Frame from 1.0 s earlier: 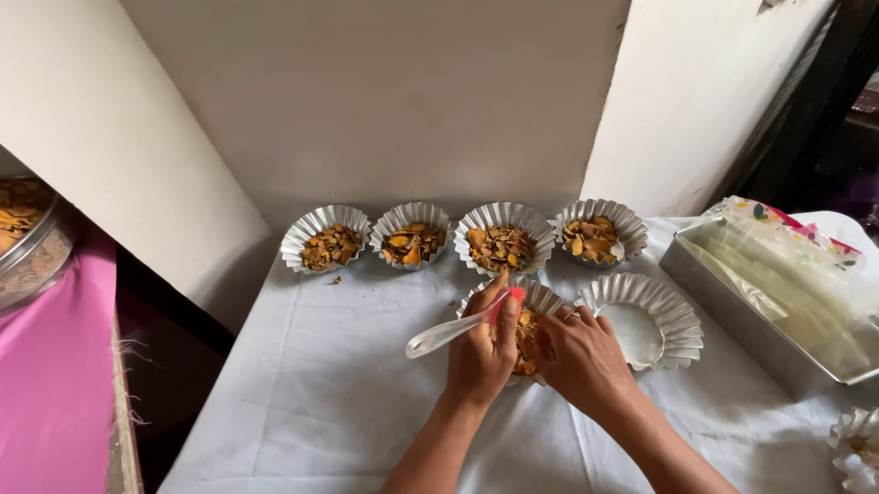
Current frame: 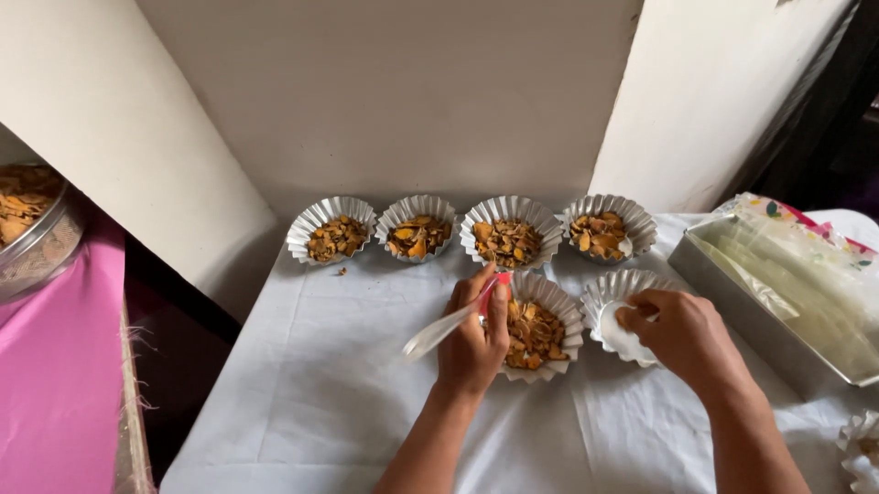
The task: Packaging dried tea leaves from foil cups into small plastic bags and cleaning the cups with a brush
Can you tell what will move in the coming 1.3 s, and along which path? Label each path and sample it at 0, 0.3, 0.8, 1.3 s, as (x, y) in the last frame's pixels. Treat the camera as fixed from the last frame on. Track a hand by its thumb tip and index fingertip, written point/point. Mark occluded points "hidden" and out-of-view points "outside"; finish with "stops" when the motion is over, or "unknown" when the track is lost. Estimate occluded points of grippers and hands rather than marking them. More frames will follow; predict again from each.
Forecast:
red brush with clear handle: (457, 318) (459, 309) (460, 309) (470, 334)
left hand: (504, 290)/(497, 266) (500, 287)/(491, 266) (504, 291)/(500, 270) (529, 307)/(523, 287)
right hand: (612, 308)/(624, 301) (555, 324)/(555, 322) (540, 317)/(541, 310) (552, 309)/(553, 303)

